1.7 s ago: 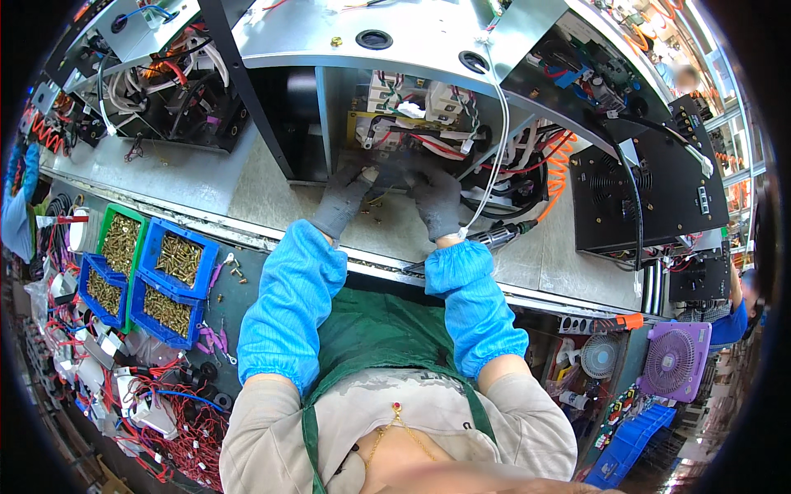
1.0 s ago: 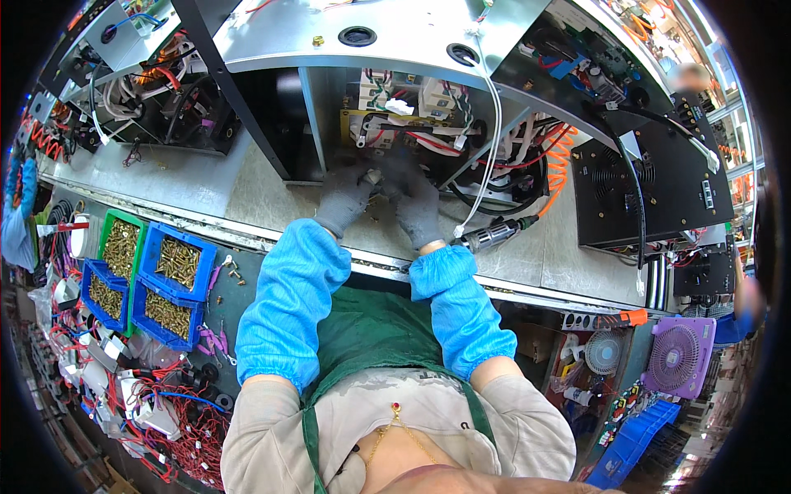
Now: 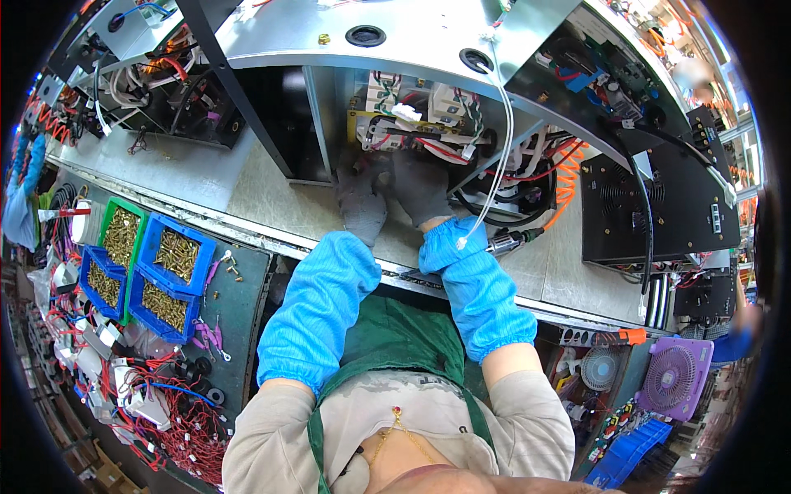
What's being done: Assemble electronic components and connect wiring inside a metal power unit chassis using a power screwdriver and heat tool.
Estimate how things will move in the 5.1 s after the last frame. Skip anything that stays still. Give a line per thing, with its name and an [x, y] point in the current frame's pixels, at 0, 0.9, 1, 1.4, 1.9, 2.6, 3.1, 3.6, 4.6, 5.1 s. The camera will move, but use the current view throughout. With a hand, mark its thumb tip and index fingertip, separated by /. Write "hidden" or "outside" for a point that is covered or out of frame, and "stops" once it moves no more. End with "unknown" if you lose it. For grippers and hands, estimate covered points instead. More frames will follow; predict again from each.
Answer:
small dark circuit board: [384, 170] [390, 169] [392, 169] [390, 170] [390, 169] [396, 171] stops
left hand: [377, 182]/[382, 164] [378, 178]/[381, 161] [377, 179]/[380, 161] [375, 182]/[379, 165] [378, 178]/[382, 161] [385, 171]/[383, 158] [381, 174]/[382, 157] [382, 184]/[375, 170] [387, 165]/[385, 156] [389, 166]/[386, 157]
right hand: [403, 167]/[403, 161] [401, 169]/[408, 159] [402, 169]/[408, 160] [405, 169]/[409, 164] [406, 168]/[408, 163] [411, 174]/[413, 160] [406, 173]/[409, 160] [414, 176]/[417, 166] [418, 172]/[427, 166] [413, 169]/[425, 168]

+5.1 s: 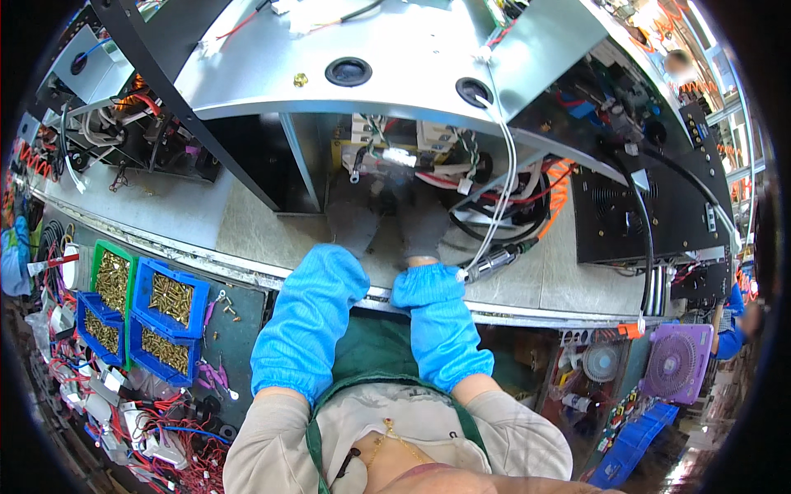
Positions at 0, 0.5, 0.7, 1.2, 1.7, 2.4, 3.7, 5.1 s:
pneumatic screwdriver with orange coiled hose: [493, 262] [493, 262] [493, 262] [480, 265] [473, 288] [402, 300] [380, 298] [371, 288]
right hand: [398, 190]/[410, 188] [386, 185]/[397, 182] [386, 184]/[398, 181] [462, 256]/[459, 237] [490, 298]/[491, 278] [407, 325]/[420, 267] [378, 307]/[399, 254] [364, 292]/[385, 249]

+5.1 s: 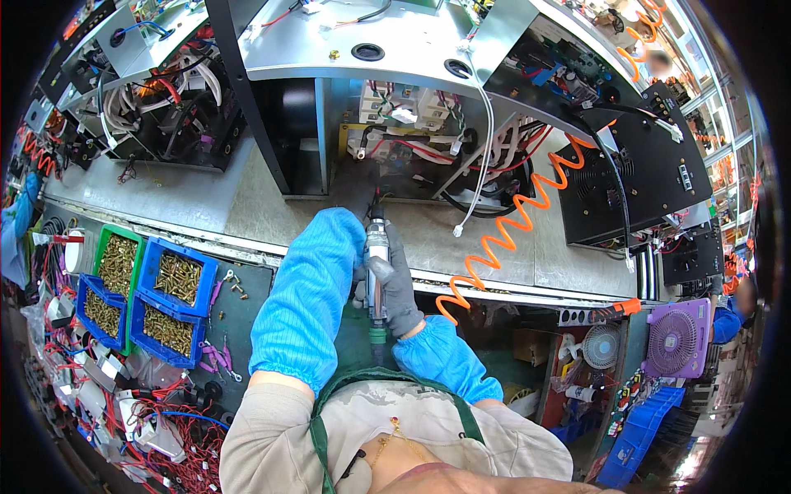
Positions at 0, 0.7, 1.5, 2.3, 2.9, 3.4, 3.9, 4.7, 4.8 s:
pneumatic screwdriver with orange coiled hose: [378, 257] [380, 258] [474, 245] [490, 233] stops
left hand: [375, 172]/[373, 173] [375, 172]/[372, 172] [377, 175]/[373, 167] [378, 171]/[372, 168] [367, 179]/[360, 174] [351, 177]/[347, 166] [372, 179]/[364, 173] [373, 179]/[368, 170] [364, 191]/[359, 179]
right hand: [371, 264]/[389, 226] [375, 263]/[390, 229] [445, 230]/[450, 206] [388, 193]/[385, 175] [386, 186]/[391, 175] [383, 195]/[387, 184] [374, 200]/[375, 195] [401, 201]/[400, 186] [418, 213]/[418, 196]

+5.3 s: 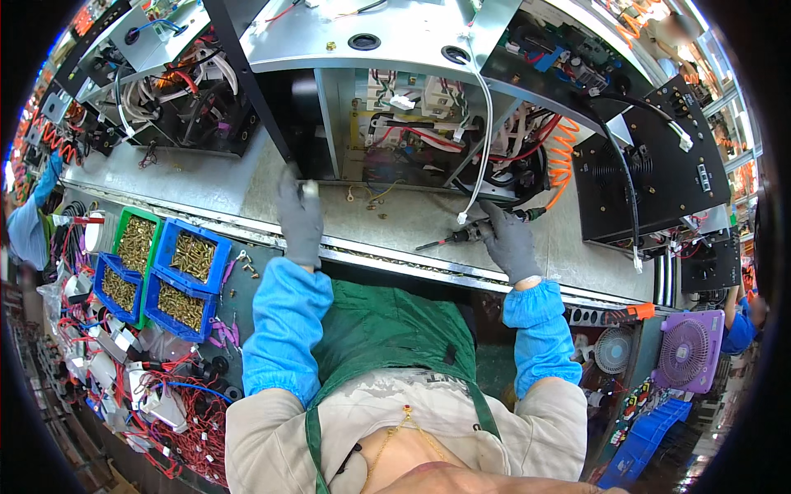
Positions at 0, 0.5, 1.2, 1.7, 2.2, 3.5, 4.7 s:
pneumatic screwdriver with orange coiled hose: [480, 230] [484, 230] [467, 306] [428, 301] [425, 304] [423, 301] [433, 290]
brass screw: hidden hidden hidden [374, 205] [370, 218] [367, 212] [377, 186]
left hand: [315, 187]/[309, 173] [338, 187]/[338, 176] [384, 219]/[379, 215] [362, 194]/[369, 203] [367, 200]/[372, 212] [357, 198]/[370, 209] [347, 172]/[348, 164]
right hand: [483, 226]/[484, 211] [501, 234]/[494, 217] [483, 330]/[459, 310] [424, 330]/[432, 272] [428, 329]/[424, 278] [436, 330]/[421, 277] [439, 319]/[435, 258]

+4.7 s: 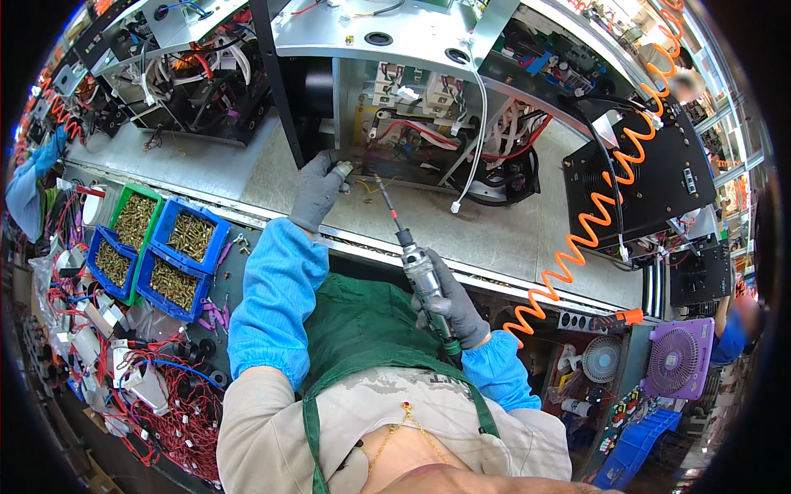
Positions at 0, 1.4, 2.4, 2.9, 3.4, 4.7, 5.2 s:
pneumatic screwdriver with orange coiled hose: [425, 279] [396, 237] [369, 234] [372, 233] [403, 253] [411, 287] [404, 288]
brass screw: [376, 177] [375, 145] hidden hidden hidden hidden hidden
left hand: [348, 164]/[349, 158] [362, 151]/[366, 139] [364, 140]/[365, 142] [366, 139]/[367, 138] [357, 157]/[358, 150] [362, 181]/[366, 196] [359, 192]/[357, 204]
right hand: [430, 306]/[427, 250] [397, 245]/[402, 206] [359, 234]/[379, 199] [362, 234]/[380, 200] [397, 262]/[407, 220] [416, 310]/[411, 262] [407, 316]/[404, 265]

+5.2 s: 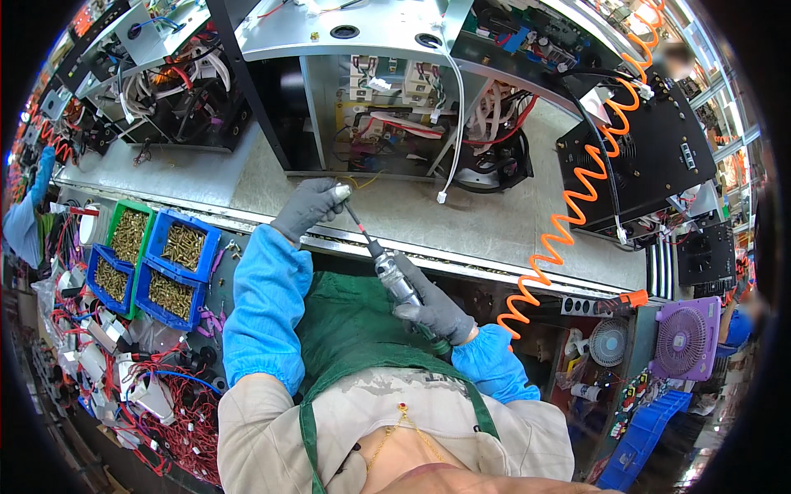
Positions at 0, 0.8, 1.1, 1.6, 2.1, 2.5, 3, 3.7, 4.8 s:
pneumatic screwdriver with orange coiled hose: [397, 283] [398, 281] [411, 273] [435, 272] [439, 272] [429, 260] [414, 249] [412, 229] [381, 225]
brass screw: [344, 200] [342, 198] [365, 182] [401, 166] [407, 163] [387, 160] [380, 156] hidden hidden
left hand: [346, 189]/[345, 201] [338, 188]/[348, 207] [340, 185]/[331, 185] [346, 186]/[355, 171] [353, 163]/[356, 153] [364, 160]/[363, 151] [371, 159]/[373, 151] [377, 146]/[380, 138] [369, 135]/[366, 127]
right hand: [400, 311]/[395, 259] [401, 305]/[391, 287] [409, 298]/[402, 281] [431, 294]/[423, 272] [437, 296]/[424, 273] [431, 292]/[436, 234] [413, 277]/[421, 223] [409, 248]/[421, 207] [372, 239]/[395, 200]

